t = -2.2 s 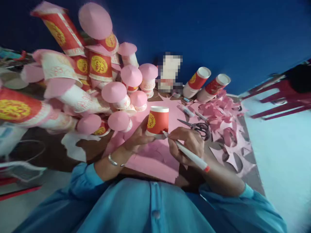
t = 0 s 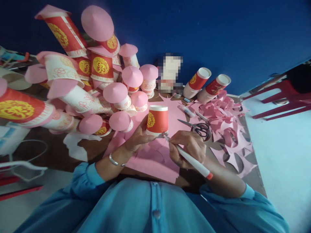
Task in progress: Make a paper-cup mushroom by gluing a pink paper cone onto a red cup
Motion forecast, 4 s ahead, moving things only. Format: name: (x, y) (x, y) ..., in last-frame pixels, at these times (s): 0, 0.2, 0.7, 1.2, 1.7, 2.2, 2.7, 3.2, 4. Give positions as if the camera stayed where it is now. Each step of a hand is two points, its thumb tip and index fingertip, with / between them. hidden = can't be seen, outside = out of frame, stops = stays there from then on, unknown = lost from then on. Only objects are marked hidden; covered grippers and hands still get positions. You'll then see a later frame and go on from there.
right hand: (172, 143)/(171, 145) (172, 143)/(170, 145) (172, 139)/(170, 140) (172, 137)/(171, 138) (170, 139)/(170, 141) (171, 142)/(169, 144) stops

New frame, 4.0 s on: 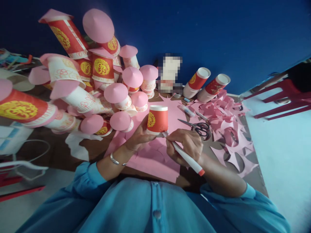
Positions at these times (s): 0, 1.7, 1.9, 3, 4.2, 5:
white marker with red end: (186, 157) (181, 162) (185, 159) (189, 169) (190, 170) (188, 167)
right hand: (170, 140)/(168, 143) (165, 148)/(164, 145) (168, 145)/(168, 144) (169, 149)/(169, 150) (171, 149)/(170, 152) (170, 146)/(169, 149)

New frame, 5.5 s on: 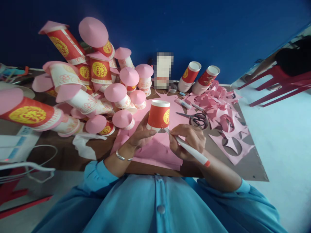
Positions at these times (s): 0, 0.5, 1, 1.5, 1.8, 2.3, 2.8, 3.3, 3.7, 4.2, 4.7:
white marker with red end: (190, 149) (187, 149) (189, 147) (190, 147) (191, 147) (190, 147) (189, 147) (192, 153) (190, 142) (186, 145) (191, 148)
right hand: (171, 134)/(171, 136) (170, 135)/(169, 137) (171, 133)/(171, 134) (172, 132)/(172, 134) (174, 131)/(173, 134) (173, 131)/(172, 133) (173, 132)/(172, 134) (172, 136)/(171, 138) (174, 130)/(175, 127) (169, 134)/(171, 131) (173, 134)/(172, 136)

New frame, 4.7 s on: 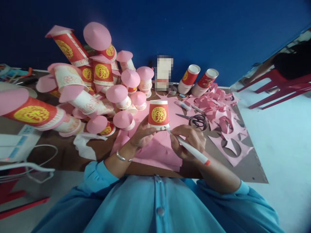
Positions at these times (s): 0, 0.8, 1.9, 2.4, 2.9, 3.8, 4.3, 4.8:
left hand: (157, 128)/(156, 108) (159, 129)/(159, 112) (162, 132)/(162, 116) (161, 131)/(161, 113) (161, 131)/(162, 113) (164, 133)/(163, 116) (161, 132)/(162, 116) (160, 131)/(161, 116)

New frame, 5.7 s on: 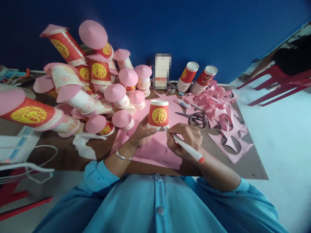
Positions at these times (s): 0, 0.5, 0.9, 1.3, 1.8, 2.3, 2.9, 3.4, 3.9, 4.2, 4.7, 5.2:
left hand: (159, 129)/(160, 111) (153, 123)/(156, 107) (159, 127)/(159, 112) (159, 126)/(155, 106) (161, 128)/(156, 107) (161, 129)/(157, 107) (161, 129)/(159, 109) (161, 129)/(159, 109) (163, 130)/(161, 112) stops
right hand: (170, 132)/(169, 135) (170, 129)/(170, 127) (167, 132)/(166, 129) (169, 132)/(169, 131) (170, 135)/(169, 135) (168, 133)/(168, 133) (169, 134)/(169, 135) (170, 132)/(170, 133) stops

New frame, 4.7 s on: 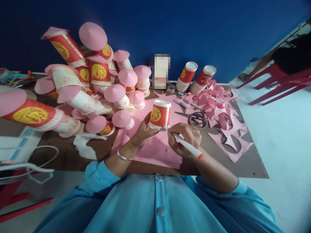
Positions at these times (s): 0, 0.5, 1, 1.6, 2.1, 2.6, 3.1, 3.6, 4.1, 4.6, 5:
white marker with red end: (185, 144) (186, 143) (186, 143) (187, 142) (187, 142) (186, 144) (186, 137) (183, 140) (184, 144) (184, 144) (187, 145)
left hand: (163, 129)/(160, 111) (164, 130)/(161, 112) (162, 130)/(160, 113) (162, 129)/(160, 113) (160, 129)/(160, 113) (161, 129)/(159, 111) (153, 123)/(154, 105) (160, 125)/(157, 105) (161, 127)/(159, 108) (161, 127)/(160, 114) (161, 128)/(161, 113)
right hand: (169, 132)/(169, 134) (170, 130)/(170, 132) (170, 130)/(170, 132) (172, 129)/(171, 132) (173, 128)/(172, 131) (170, 131)/(170, 133) (171, 127)/(172, 122) (169, 132)/(169, 128) (168, 133)/(168, 132) (168, 132)/(167, 133) (169, 133)/(170, 133)

